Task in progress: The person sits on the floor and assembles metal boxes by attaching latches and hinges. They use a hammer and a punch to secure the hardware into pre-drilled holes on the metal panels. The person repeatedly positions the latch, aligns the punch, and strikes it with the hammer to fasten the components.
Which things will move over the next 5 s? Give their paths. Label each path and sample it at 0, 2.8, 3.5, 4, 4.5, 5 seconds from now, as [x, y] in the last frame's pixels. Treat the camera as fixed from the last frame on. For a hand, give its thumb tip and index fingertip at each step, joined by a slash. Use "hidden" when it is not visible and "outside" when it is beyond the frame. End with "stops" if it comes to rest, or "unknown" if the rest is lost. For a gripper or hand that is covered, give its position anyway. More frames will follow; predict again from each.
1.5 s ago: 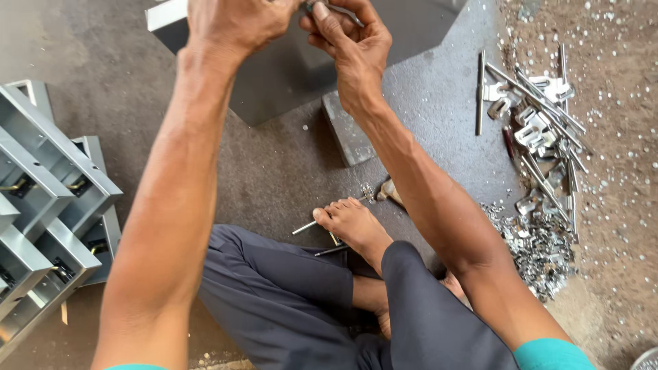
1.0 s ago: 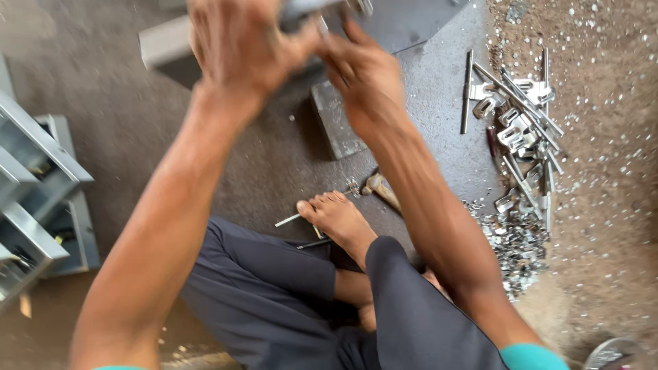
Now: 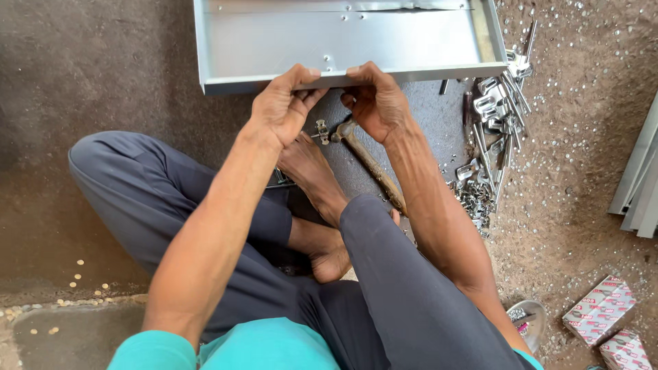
shallow metal tray panel: [350, 31] outside [344, 36] [348, 45] [345, 70] [356, 70]
left hand: [313, 71]/[305, 71] outside [307, 98]/[299, 103] [309, 89]/[308, 87] [335, 130]/[322, 114] [330, 131]/[318, 115]
right hand: [355, 69]/[359, 73] outside [365, 88]/[359, 81] [370, 77]/[386, 66] [376, 118]/[394, 104] [399, 198]/[411, 187]

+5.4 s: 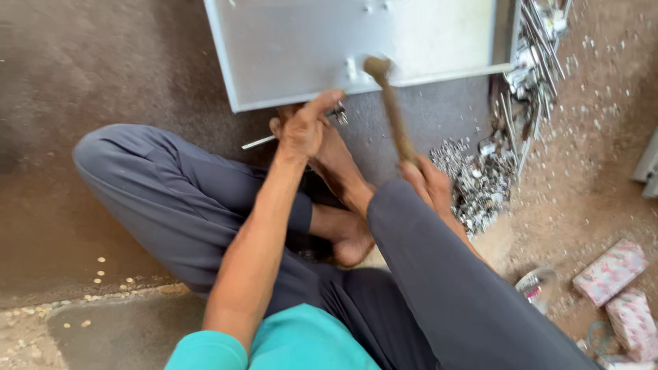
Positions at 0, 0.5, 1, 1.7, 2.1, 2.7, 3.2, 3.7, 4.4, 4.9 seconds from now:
shallow metal tray panel: [360, 39] [361, 52] [360, 48] outside outside outside [352, 11] [370, 29] [368, 27] outside
wooden-handled hammer: [396, 118] [398, 102] [462, 183] [428, 92] [428, 92] [428, 92] [428, 92] [420, 103] [445, 158] [415, 113]
rectangular steel block: hidden hidden hidden hidden [358, 80] [348, 90] stops
left hand: [335, 97]/[330, 86] [334, 97]/[320, 81] [330, 94]/[316, 78] [365, 9]/[357, 4] outside [274, 106]/[266, 96] [269, 50]/[247, 43] [277, 40]/[252, 32] [271, 39]/[250, 29] [338, 92]/[317, 57]
right hand: [407, 168]/[404, 161] [397, 149]/[397, 151] [410, 160]/[404, 153] [339, 48]/[351, 35] [326, 83]/[335, 52] [360, 76]/[357, 53] [397, 124]/[423, 96] [420, 160]/[416, 149] [420, 158]/[418, 146] [426, 148]/[437, 146]

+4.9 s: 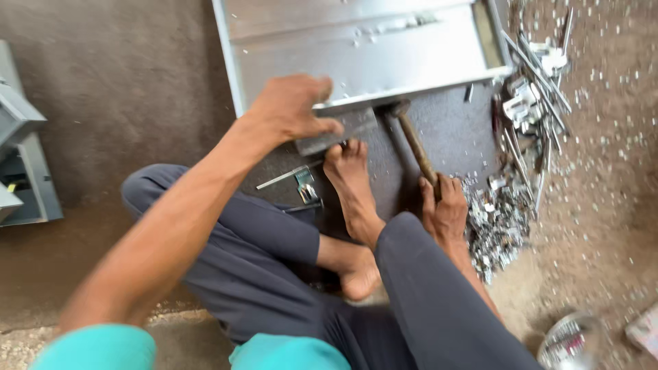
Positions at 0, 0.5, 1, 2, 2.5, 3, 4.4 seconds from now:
shallow metal tray panel: [360, 43] [383, 87] [428, 60] [418, 112] [362, 115] stops
wooden-handled hammer: [416, 149] [423, 176] [429, 199] stops
latch bolt rod with hasp: [303, 181] [303, 181] [277, 168] [283, 180] [300, 169] [322, 134] [318, 97]
small metal latch bracket: hidden hidden hidden hidden [371, 160] [370, 126] [344, 91]
left hand: [338, 130]/[320, 101] [303, 60]/[290, 79] [333, 157]/[338, 137] [327, 173]/[338, 165] [336, 170]/[357, 161] [360, 135]/[370, 122] [335, 95]/[336, 88]
right hand: [424, 181]/[436, 179] [391, 193]/[395, 163] [519, 134]/[489, 89] [478, 145]/[468, 141] [473, 205]/[463, 208] [466, 182]/[470, 178] [426, 94]/[430, 93]

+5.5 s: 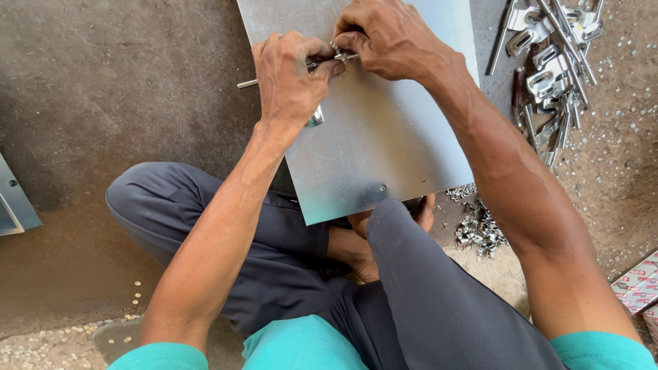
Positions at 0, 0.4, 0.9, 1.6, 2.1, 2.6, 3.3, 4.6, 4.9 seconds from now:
shallow metal tray panel: [365, 92] [365, 92] [365, 92] [363, 82] [353, 106] outside outside outside outside
wooden-handled hammer: [439, 168] [439, 168] [439, 168] [439, 168] [439, 168] [439, 168] [439, 168] [421, 76] [459, 113]
latch bolt rod with hasp: [306, 72] [306, 72] [305, 82] [316, 70] [354, 100] [363, 99] [377, 96] [335, 79] [346, 108]
small metal latch bracket: [340, 56] [340, 57] [337, 60] [342, 47] [371, 95] hidden hidden hidden hidden
left hand: [344, 67]/[331, 58] [342, 67]/[328, 57] [335, 64]/[336, 52] [293, 65]/[280, 38] [352, 221]/[305, 116] [394, 184]/[502, 140] [330, 101]/[329, 88] [260, 17]/[287, 2] [282, 45]/[305, 32]
right hand: [343, 40]/[346, 41] [338, 39]/[339, 38] [352, 67]/[346, 59] [347, 58]/[350, 30] [376, 97]/[374, 70] [622, 120]/[581, 41] [412, 55]/[353, 35] [414, 74]/[446, 53] [473, 152]/[481, 155]

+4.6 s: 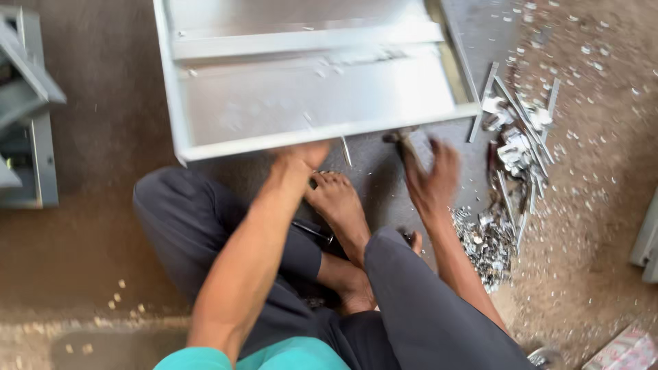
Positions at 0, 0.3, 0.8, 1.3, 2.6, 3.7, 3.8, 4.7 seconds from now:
shallow metal tray panel: [314, 67] [322, 95] [333, 110] [336, 110] [368, 96] [377, 111] [379, 104] hidden
wooden-handled hammer: [413, 159] [438, 188] [393, 143] [416, 181] [451, 115] [403, 142] [531, 206] [397, 151]
latch bolt rod with hasp: [345, 151] [352, 174] [353, 176] [355, 176] [373, 172] [373, 172] [373, 172] hidden
left hand: [298, 104]/[318, 98] [310, 124]/[328, 118] [313, 124]/[330, 120] [317, 123]/[330, 121] [335, 180]/[340, 171] [331, 152]/[377, 127] [331, 144]/[377, 120] outside
right hand: [404, 151]/[427, 140] [451, 216]/[460, 221] [409, 193]/[406, 202] [416, 193]/[415, 209] [415, 170]/[440, 163] [316, 185]/[317, 175] [320, 188]/[316, 177] [406, 152]/[410, 145]

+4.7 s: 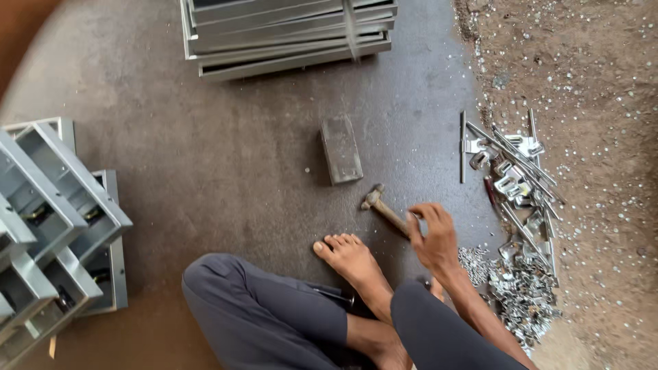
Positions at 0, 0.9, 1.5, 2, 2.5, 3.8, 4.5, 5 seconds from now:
shallow metal tray panel: hidden hidden hidden hidden hidden [333, 157] [351, 172] [351, 172]
left hand: [306, 41]/[320, 21] [317, 113]/[315, 103] [445, 267]/[466, 224] [446, 273]/[468, 231] [505, 218]/[509, 186] [310, 190]/[315, 185] [389, 257]/[384, 251] [490, 284]/[498, 272]
right hand: [410, 215]/[412, 208] [422, 185]/[421, 181] outside unknown

